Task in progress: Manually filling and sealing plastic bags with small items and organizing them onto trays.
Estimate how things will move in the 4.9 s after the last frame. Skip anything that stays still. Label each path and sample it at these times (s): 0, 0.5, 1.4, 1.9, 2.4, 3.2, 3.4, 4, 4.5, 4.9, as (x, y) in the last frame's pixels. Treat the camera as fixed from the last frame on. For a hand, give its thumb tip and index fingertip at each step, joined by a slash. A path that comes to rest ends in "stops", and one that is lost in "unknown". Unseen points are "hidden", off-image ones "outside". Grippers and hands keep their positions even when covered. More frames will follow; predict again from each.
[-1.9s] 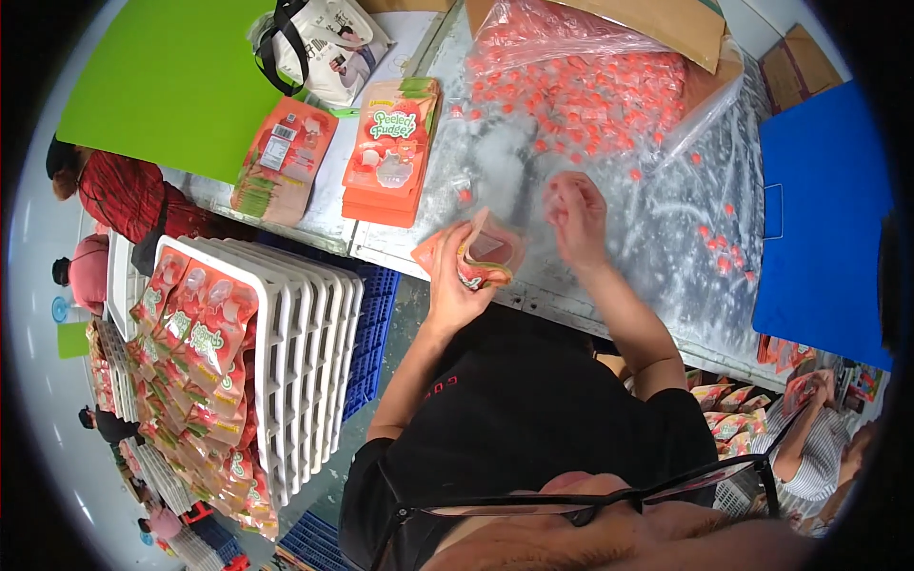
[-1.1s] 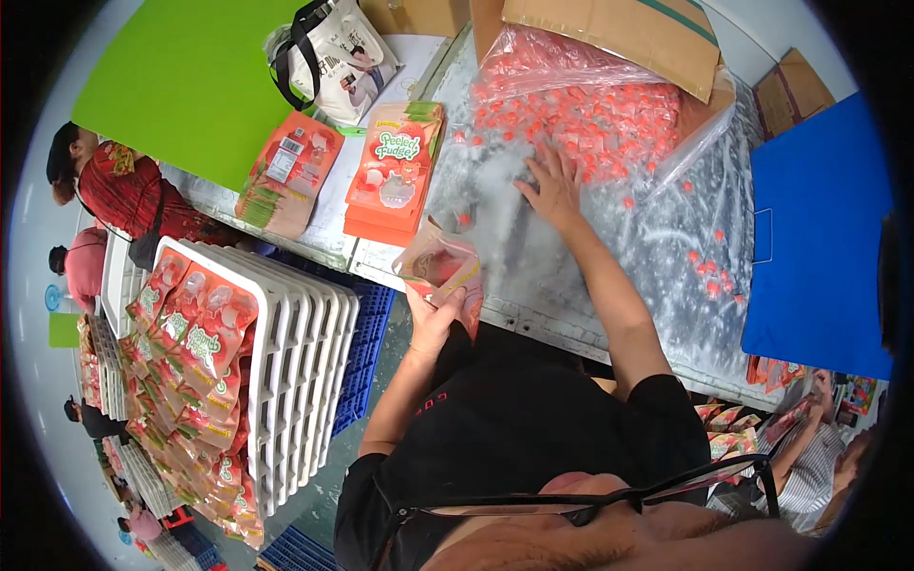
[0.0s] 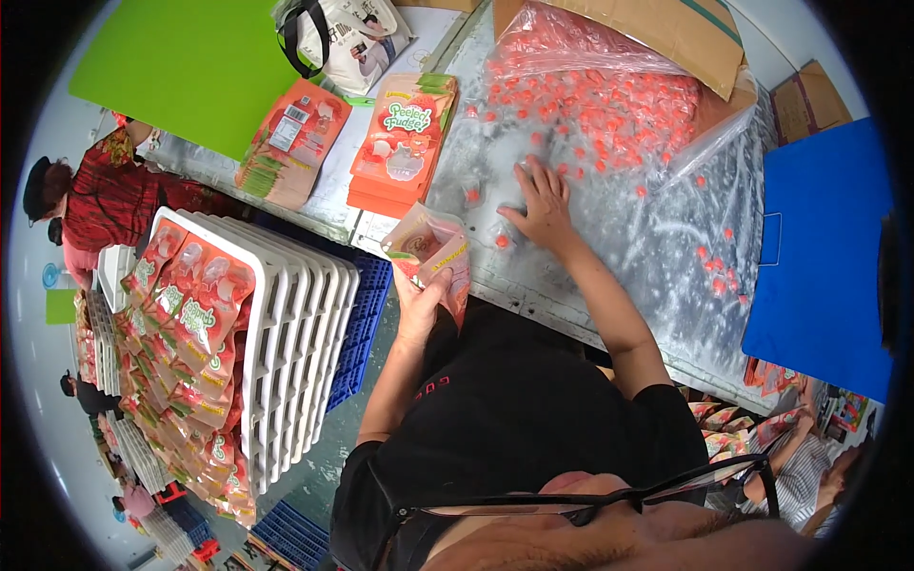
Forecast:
orange candy pouch: (433, 256) (435, 258) (430, 260) (467, 253) (485, 256) (480, 236) (481, 248) (491, 266) (491, 253) (496, 259)
handful of red wrapped candies: (536, 178) (516, 207) (522, 210) (520, 250) (502, 238) hidden hidden hidden hidden hidden
left hand: (445, 275)/(414, 233) (447, 277)/(420, 236) (442, 279)/(411, 238) (474, 274)/(456, 235) (503, 277)/(481, 226) (514, 272)/(448, 216) (489, 284)/(447, 198) (511, 282)/(509, 238) (481, 244)/(484, 234) (476, 244)/(482, 235)
right hand: (506, 207)/(520, 165) (536, 239)/(528, 210) (502, 241)/(497, 196) (510, 262)/(510, 248) (499, 249)/(496, 228) (519, 266)/(507, 249) (525, 276)/(515, 259) (514, 275)/(511, 268) (524, 230)/(522, 222) (524, 229)/(521, 226)

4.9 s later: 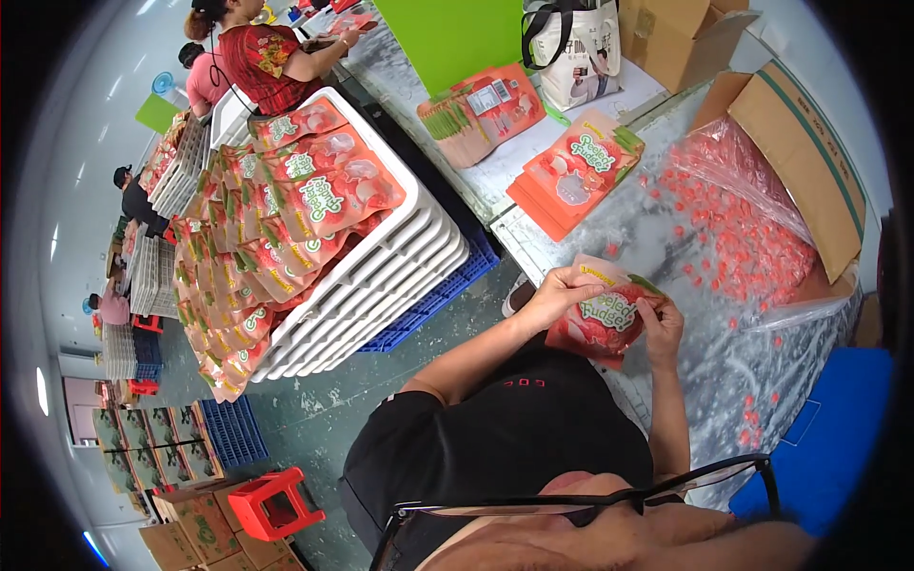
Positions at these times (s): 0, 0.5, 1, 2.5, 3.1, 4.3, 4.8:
orange candy pouch: (606, 311) (597, 319) (594, 313) (333, 191) stops
stack of empty orange pouches: (576, 173) (576, 173) (576, 173) (576, 173) (576, 173) (577, 181) (605, 187)
clear plastic band: hidden hidden hidden hidden hidden (596, 155) (608, 172)
left hand: (599, 290)/(606, 285) (601, 285)/(610, 287) (597, 287)/(609, 282) (342, 115)/(322, 96) (346, 140)/(317, 122) (566, 162)/(557, 168) (599, 159)/(602, 160)
right hand: (639, 300)/(637, 297) (633, 297)/(630, 290) (619, 292)/(620, 280) (620, 273)/(611, 276) (625, 281)/(612, 281) (707, 470)/(656, 502) (612, 196)/(616, 183)

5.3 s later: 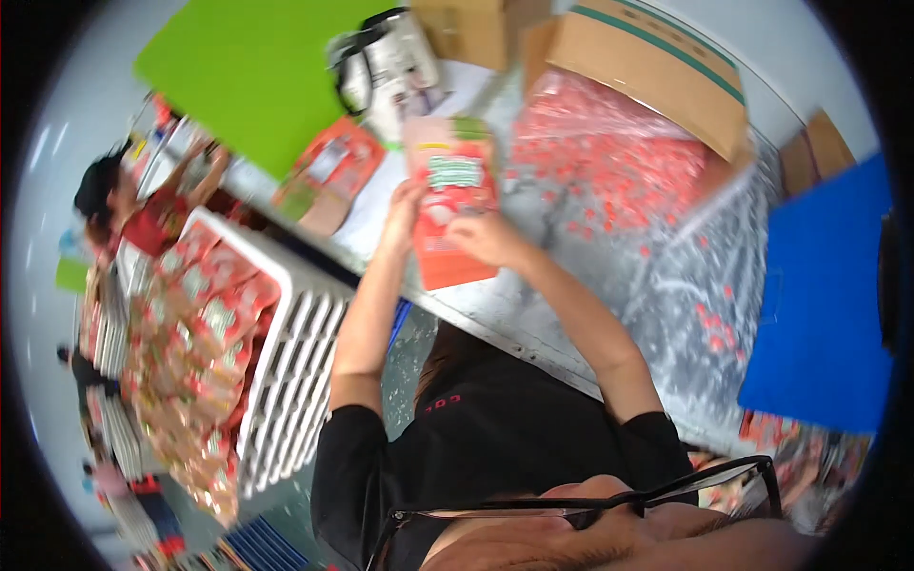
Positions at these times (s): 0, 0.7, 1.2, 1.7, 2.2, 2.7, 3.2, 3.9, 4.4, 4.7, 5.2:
stack of empty orange pouches: (453, 200) (411, 210) (409, 204) stops
orange candy pouch: hidden hidden hidden hidden hidden (399, 200) (398, 206) (434, 291) (440, 350) (447, 375) (450, 385)
clear plastic band: (460, 216) (608, 268) (467, 122) hidden hidden hidden hidden hidden hidden hidden hidden
left hand: (421, 183)/(425, 179) (401, 192)/(404, 187) (440, 190)/(432, 164) (457, 247)/(457, 203) (454, 218)/(440, 201) (435, 210)/(432, 211) (441, 219)/(437, 219) (477, 275)/(469, 283) (482, 323)/(477, 335) (488, 364)/(483, 371) (486, 373)/(497, 374)
right hand: (448, 236)/(449, 237) (599, 261)/(601, 265) (464, 106)/(469, 116) (493, 184)/(482, 168) (479, 186)/(466, 168) (500, 251)/(499, 222) (471, 243)/(458, 212) (485, 312)/(482, 304) (493, 337)/(492, 335) (494, 369)/(494, 368) (499, 379)/(504, 375)

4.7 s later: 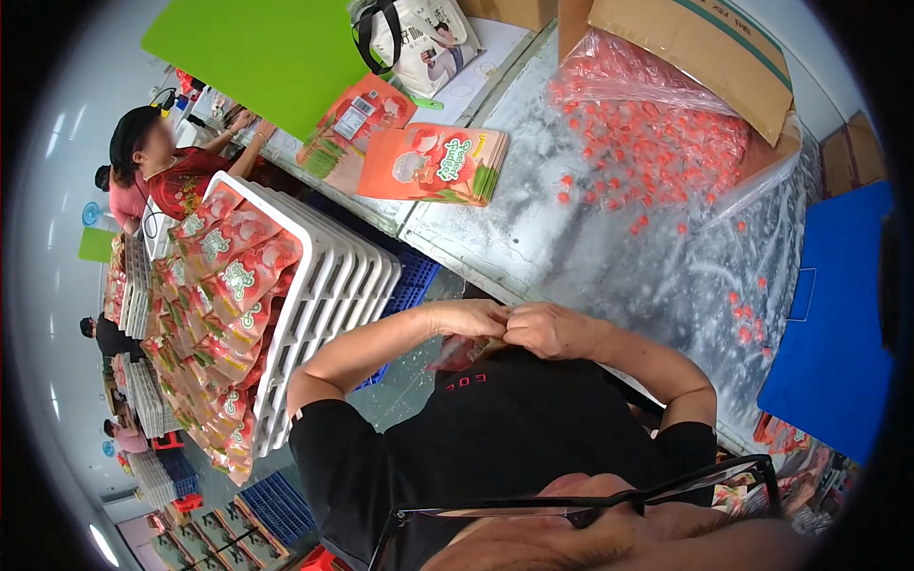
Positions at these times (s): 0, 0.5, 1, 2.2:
orange candy pouch: (468, 347) (471, 358) (502, 343) (503, 290)
left hand: (512, 339)/(507, 345) (509, 347)/(520, 349) (505, 351)/(498, 345) (497, 316)/(516, 253)
right hand: (517, 345)/(517, 343) (521, 356)/(527, 352) (527, 357)/(521, 355) (563, 232)/(567, 214)

